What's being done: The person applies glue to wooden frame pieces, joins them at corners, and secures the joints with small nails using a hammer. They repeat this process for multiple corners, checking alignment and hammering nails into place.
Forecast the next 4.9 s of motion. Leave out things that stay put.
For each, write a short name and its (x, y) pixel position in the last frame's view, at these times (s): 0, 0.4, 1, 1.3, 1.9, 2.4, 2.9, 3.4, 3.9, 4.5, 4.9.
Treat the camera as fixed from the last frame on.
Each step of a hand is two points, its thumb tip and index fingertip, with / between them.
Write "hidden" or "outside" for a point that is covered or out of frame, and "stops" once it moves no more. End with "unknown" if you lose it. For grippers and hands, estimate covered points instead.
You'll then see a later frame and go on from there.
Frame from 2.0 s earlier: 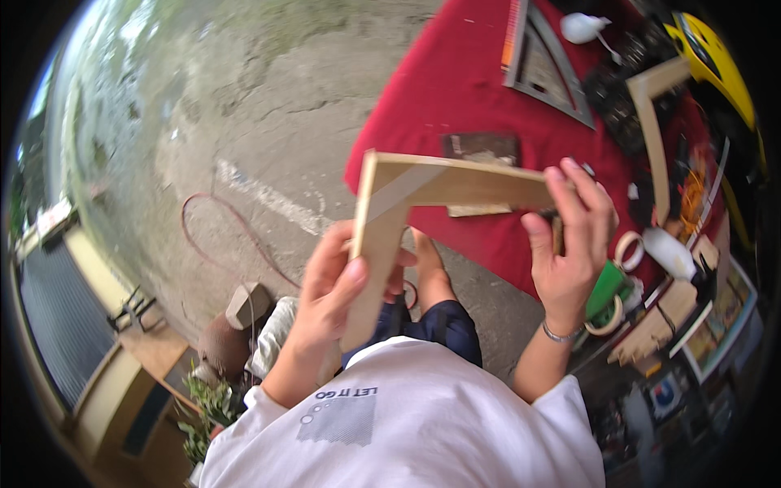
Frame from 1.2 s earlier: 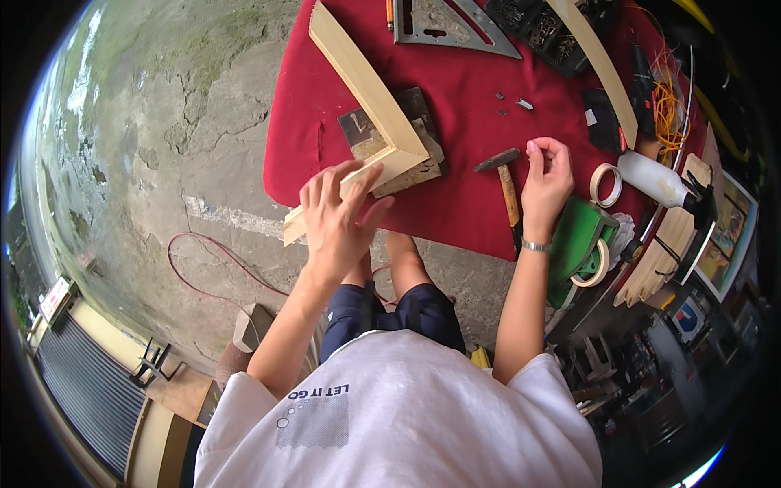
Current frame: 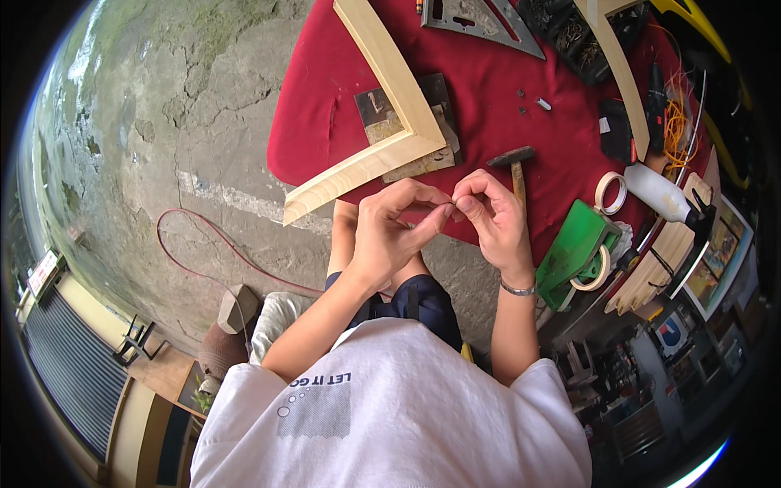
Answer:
hammer with wooden handle: (519, 181) (519, 181) (527, 191) (497, 192) (485, 191) (488, 187) (509, 191) (517, 167) stops
small metal staple piece: (453, 203) (441, 162) (442, 145) (442, 144) (442, 144) (443, 144) (446, 139) (449, 134) (452, 129) (454, 195) (453, 208)
left hand: (443, 212)/(441, 201) (431, 172)/(436, 163) (434, 151)/(435, 150) (435, 150)/(436, 151) (438, 150)/(435, 155) (439, 151)/(436, 152) (432, 158)/(431, 151) (415, 168)/(420, 136) (398, 172)/(418, 151) (448, 202)/(445, 191) (447, 212)/(444, 202)
right hand: (458, 196)/(456, 200) (492, 186)/(503, 177) (517, 220)/(525, 211) (495, 232)/(502, 220) (482, 228)/(491, 215) (482, 223)/(492, 211) (498, 229)/(511, 212) (514, 197)/(527, 190) (453, 130)/(463, 131) (458, 193)/(463, 190) (458, 205)/(460, 206)

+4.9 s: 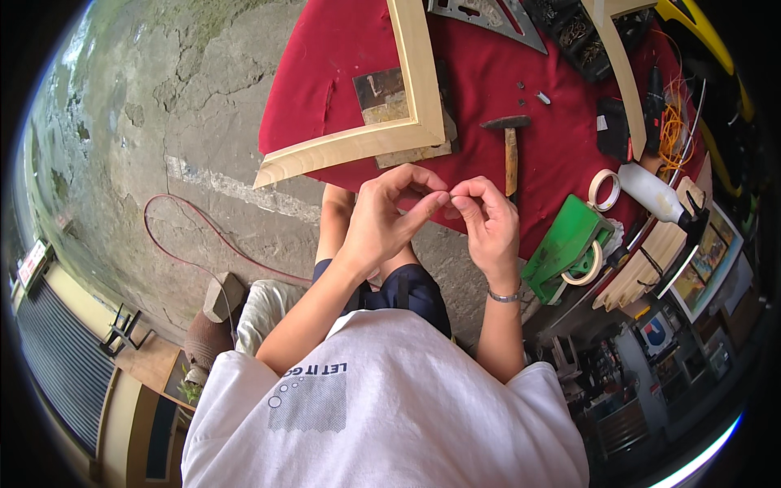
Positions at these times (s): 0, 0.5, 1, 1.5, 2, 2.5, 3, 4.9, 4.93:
L-shaped wooden frame piece: (426, 128) (426, 128) (427, 127) (428, 126) (428, 125) (428, 124) (429, 126) (376, 130) (352, 121)
hammer with wooden handle: (511, 155) (511, 155) (518, 157) (481, 180) (482, 184) (483, 183) (489, 188) (517, 161) (517, 161)
small metal staple piece: (449, 196) (455, 202) (440, 141) (440, 140) (440, 140) (438, 140) hidden hidden hidden
left hand: (443, 200)/(441, 189) (438, 210)/(444, 197) (430, 150)/(433, 144) (428, 149)/(432, 144) (430, 150)/(435, 145) (431, 149)/(434, 140) (416, 154)/(424, 142) (372, 178)/(358, 125) (341, 192)/(322, 129)
right hand: (454, 194)/(456, 194) (461, 195)/(464, 195) (511, 193)/(529, 190) (482, 222)/(492, 211) (477, 223)/(491, 212) (478, 223)/(492, 212) (482, 226)/(500, 215) (532, 164)/(540, 158) (536, 148)/(542, 142)

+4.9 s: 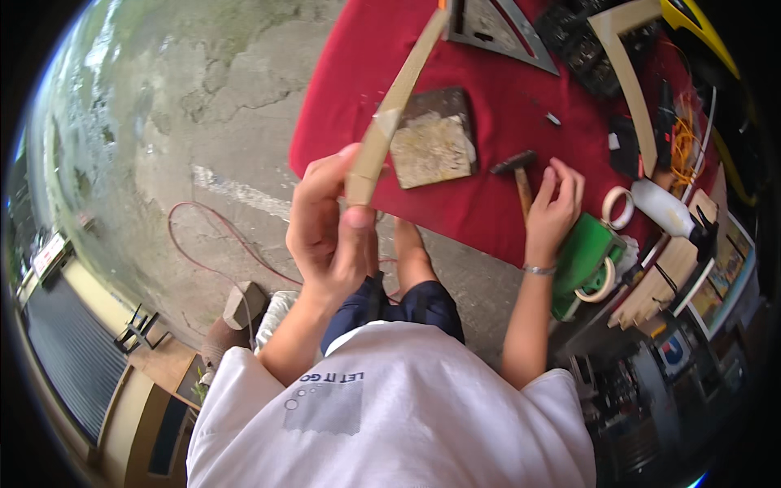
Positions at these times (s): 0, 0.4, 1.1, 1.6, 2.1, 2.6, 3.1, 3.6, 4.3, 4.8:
L-shaped wooden frame piece: (375, 149) (301, 162) (424, 152) (440, 139) stops
hammer with wooden handle: (524, 189) (524, 189) (524, 189) (524, 189) (524, 189) (524, 189) (526, 188) (532, 189) (496, 183) (487, 182)
small metal staple piece: hidden hidden (518, 159) (477, 195) (473, 202) (450, 167) (451, 151) stops
left hand: (365, 211)/(347, 154) (268, 201)/(297, 171) (426, 185)/(430, 153) (466, 208)/(467, 192) (463, 212)/(461, 198) (446, 174)/(444, 169) (445, 153)/(444, 148) stops
right hand: (548, 168)/(554, 161) (541, 120)/(541, 118) (522, 167)/(522, 151) (483, 195)/(481, 185) (481, 199)/(472, 190) (503, 195)/(506, 185) (522, 212)/(538, 210) (514, 226)/(513, 213) (490, 229)/(492, 225) (485, 230)/(488, 227)

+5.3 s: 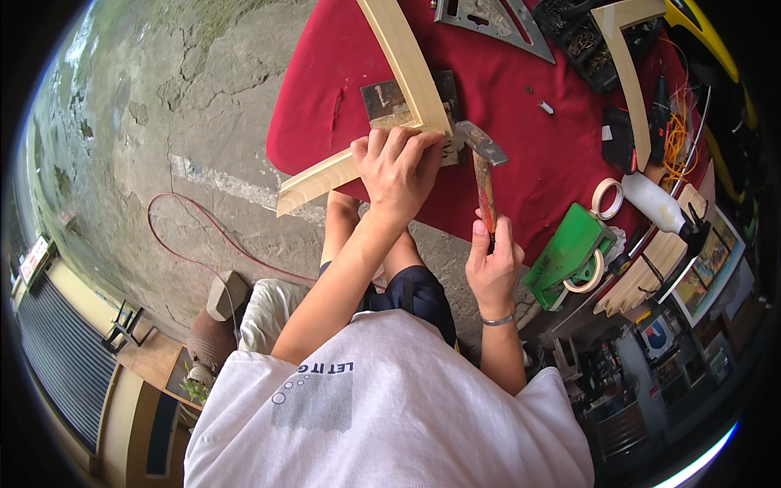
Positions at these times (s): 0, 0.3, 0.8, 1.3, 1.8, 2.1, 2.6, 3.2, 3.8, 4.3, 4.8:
hammer with wooden handle: (483, 183) (482, 179) (482, 179) (487, 182) (474, 187) (466, 182) (515, 234) (522, 198) (525, 180) stops
small metal staple piece: (530, 89) (530, 89) (530, 89) (530, 89) (530, 89) (530, 89) (530, 89) (530, 89) (530, 86) (444, 193) (435, 154)
left hand: (435, 142)/(436, 138) (435, 141)/(436, 139) (436, 143)/(436, 135) (416, 148)/(452, 109) (421, 150)/(453, 113) (427, 150)/(456, 115) (425, 149)/(453, 114) (427, 154)/(451, 103) (392, 155)/(408, 117) (439, 198)/(437, 185) (421, 163)/(425, 152)
right hand: (475, 219)/(482, 217) (478, 217)/(485, 213) (477, 219)/(482, 217) (483, 222)/(490, 214) (471, 216)/(477, 211) (470, 221)/(475, 225) (483, 234)/(487, 232) (509, 216)/(514, 218) (528, 86)/(535, 84) (454, 190)/(449, 183) (490, 178)/(495, 172)

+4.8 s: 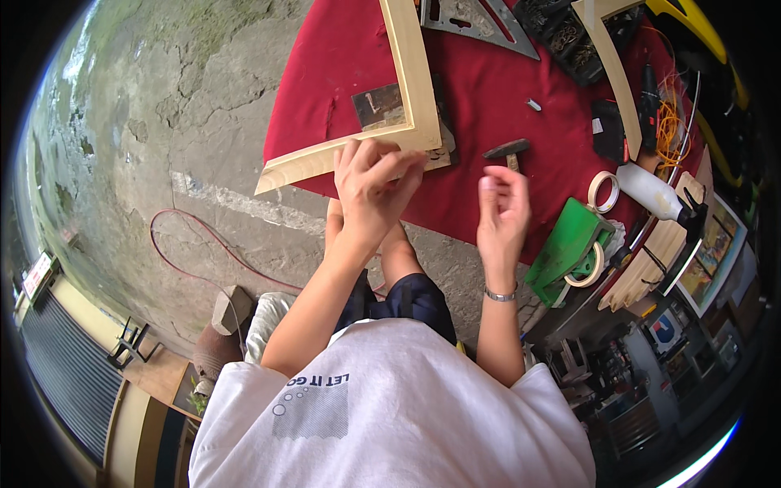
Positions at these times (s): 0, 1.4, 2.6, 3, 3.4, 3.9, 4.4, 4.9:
hammer with wooden handle: (512, 163) (464, 186) (459, 179) (502, 190) (464, 191) (518, 169) stops
long strip of metal staples: (533, 105) (533, 105) (533, 105) (533, 105) (533, 105) (533, 105) (498, 143) (466, 194)
small metal staple piece: (426, 156) (426, 140) hidden hidden hidden hidden hidden hidden
left hand: (414, 167)/(417, 155) (424, 150)/(424, 144) (421, 157)/(410, 150) (419, 156)/(411, 151) (420, 155)/(411, 150) (415, 161)/(432, 144) (460, 177)/(464, 170) (458, 195)/(453, 187)
right hand: (483, 178)/(489, 172) (468, 225)/(478, 208) (470, 224)/(480, 210) (478, 235)/(484, 222) (461, 222)/(467, 211) (533, 178)/(546, 167) (499, 148)/(507, 140) (467, 199)/(471, 186)

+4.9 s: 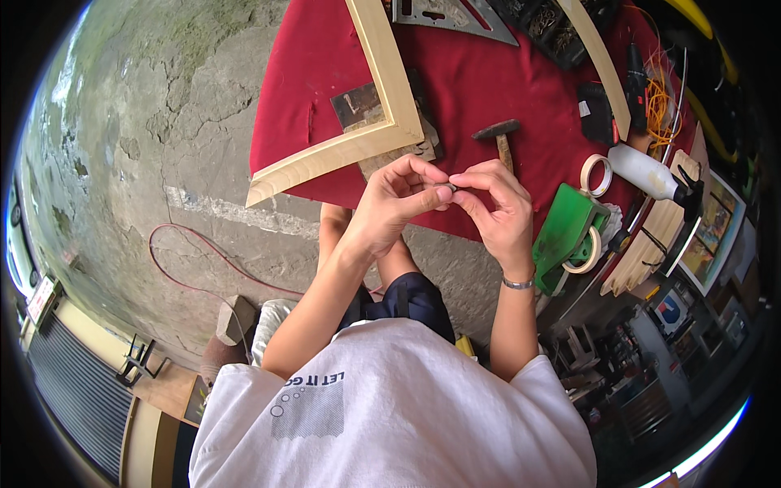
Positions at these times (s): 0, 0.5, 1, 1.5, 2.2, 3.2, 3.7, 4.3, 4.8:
long strip of metal staples: (449, 187) (449, 203) (447, 214) (447, 218) hidden (481, 107) stops
small metal staple piece: hidden hidden hidden (451, 219) (477, 186) (469, 216) (471, 222) (470, 220) (452, 181)
left hand: (444, 189)/(439, 181) (445, 206)/(439, 190) (443, 218)/(434, 209) (441, 224)/(435, 212) (483, 142)/(484, 134) (460, 225)/(460, 213) (467, 235)/(466, 211) (460, 229)/(462, 214) (442, 190)/(450, 178)
right hand: (453, 192)/(456, 178) (478, 193)/(476, 195) (451, 222)/(454, 207) (453, 222)/(452, 212) (476, 191)/(479, 191) (467, 215)/(478, 210) (474, 222)/(485, 216) (474, 222)/(480, 216) (480, 190)/(485, 179)

